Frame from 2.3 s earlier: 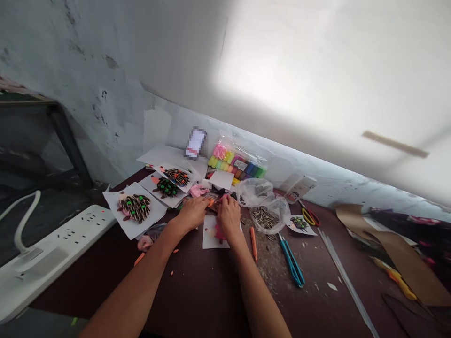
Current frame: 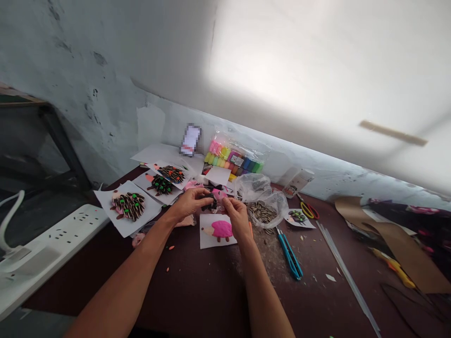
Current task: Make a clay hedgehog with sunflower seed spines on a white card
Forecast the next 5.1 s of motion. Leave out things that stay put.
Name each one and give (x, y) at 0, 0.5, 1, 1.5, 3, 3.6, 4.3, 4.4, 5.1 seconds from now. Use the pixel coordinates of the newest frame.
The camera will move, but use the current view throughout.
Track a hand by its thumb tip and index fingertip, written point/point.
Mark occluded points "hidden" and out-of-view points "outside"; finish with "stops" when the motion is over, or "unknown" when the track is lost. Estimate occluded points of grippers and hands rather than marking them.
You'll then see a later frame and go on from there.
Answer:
left hand: (215, 200)/(214, 198) (214, 199)/(218, 195) (213, 201)/(219, 194) (216, 201)/(217, 197) (212, 200)/(215, 195) (199, 195)/(205, 187) (217, 202)/(222, 202) (217, 203)/(221, 202) (212, 207)/(223, 203)
right hand: (223, 198)/(221, 208) (220, 201)/(217, 205) (217, 206)/(219, 206) (216, 205)/(214, 202) (218, 206)/(217, 208) (222, 200)/(220, 202) (220, 201)/(217, 203) stops

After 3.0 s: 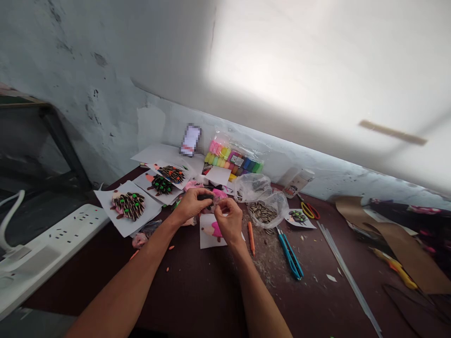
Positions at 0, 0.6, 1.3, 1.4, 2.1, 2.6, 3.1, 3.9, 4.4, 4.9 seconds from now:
left hand: (212, 200)/(215, 195) (199, 195)/(205, 187) (217, 202)/(222, 202) (217, 202)/(221, 202) (212, 207)/(223, 203) (220, 202)/(220, 208) (223, 201)/(216, 205) (220, 196)/(214, 201) (220, 196)/(212, 201) (219, 194)/(210, 203)
right hand: (218, 205)/(217, 208) (222, 200)/(220, 202) (220, 201)/(217, 203) (219, 201)/(217, 203) (218, 202)/(218, 204) (218, 203)/(217, 203) (216, 202)/(216, 199) (219, 200)/(218, 199) (221, 198)/(222, 206) (222, 198)/(221, 203)

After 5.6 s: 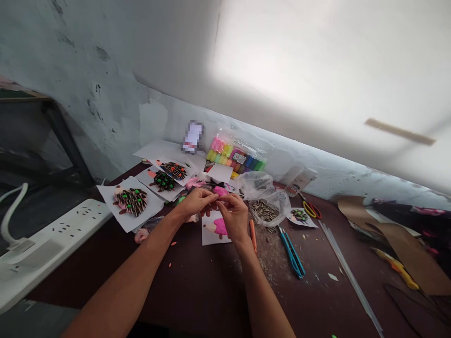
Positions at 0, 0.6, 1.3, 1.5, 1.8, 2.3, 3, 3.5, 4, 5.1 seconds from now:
tiny bit of dark clay: (217, 201) (222, 202) (215, 223) (215, 224) (216, 225) (215, 226) (214, 225) (214, 226) hidden hidden
left hand: (224, 195)/(217, 206) (210, 201)/(211, 204) (206, 209)/(212, 209) (205, 209)/(212, 209) (206, 210)/(212, 209) (208, 210)/(212, 209) (205, 210)/(211, 209) stops
right hand: (217, 201)/(216, 201) (223, 204)/(221, 204) (220, 226)/(213, 224) (220, 227)/(213, 223) (222, 226)/(215, 225) (219, 226)/(214, 227) (221, 224)/(215, 227) (218, 226)/(213, 226) (221, 227)/(212, 226) (238, 218)/(231, 212)

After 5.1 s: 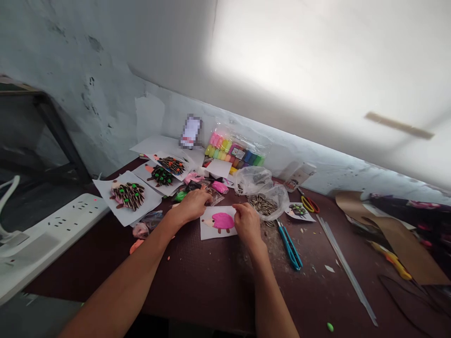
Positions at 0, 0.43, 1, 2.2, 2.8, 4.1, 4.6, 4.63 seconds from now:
right hand: (237, 213)/(230, 207) (237, 213)/(228, 205) (237, 215)/(229, 204) (239, 197)/(236, 191) (237, 190)/(237, 187) (244, 199)/(239, 196) (259, 206)/(254, 204) (259, 205)/(254, 203)

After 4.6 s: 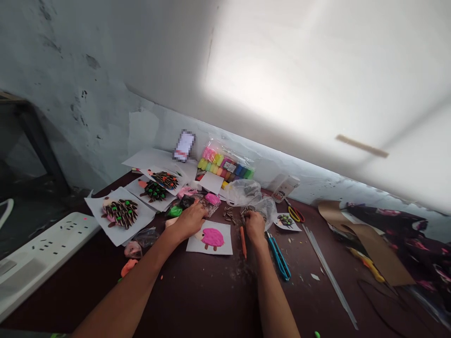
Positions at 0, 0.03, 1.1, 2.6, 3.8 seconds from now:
sunflower seed: hidden hidden (233, 218) (209, 227) (205, 228)
right hand: (249, 217)/(244, 215) (249, 216)/(245, 214) (234, 218)/(232, 217) (210, 224)/(207, 228) (209, 226)/(206, 231)

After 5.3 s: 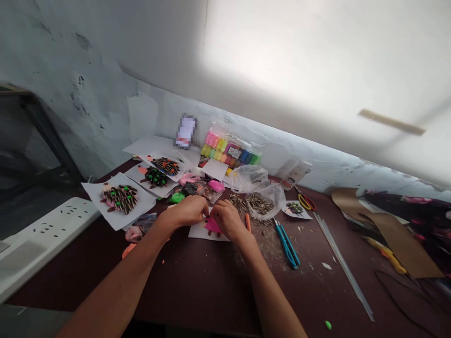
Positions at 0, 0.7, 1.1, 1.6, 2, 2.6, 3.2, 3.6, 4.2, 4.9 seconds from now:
sunflower seed: hidden hidden hidden hidden (231, 200) (236, 201) (225, 209) (213, 217) stops
right hand: (212, 213)/(211, 219) (212, 214)/(209, 215) (238, 206)/(235, 207) (233, 202)/(231, 200) (233, 203)/(231, 203) (237, 202)/(235, 202) (225, 209)/(225, 208) (219, 218)/(215, 219) (213, 216)/(211, 219) (214, 216)/(211, 220)

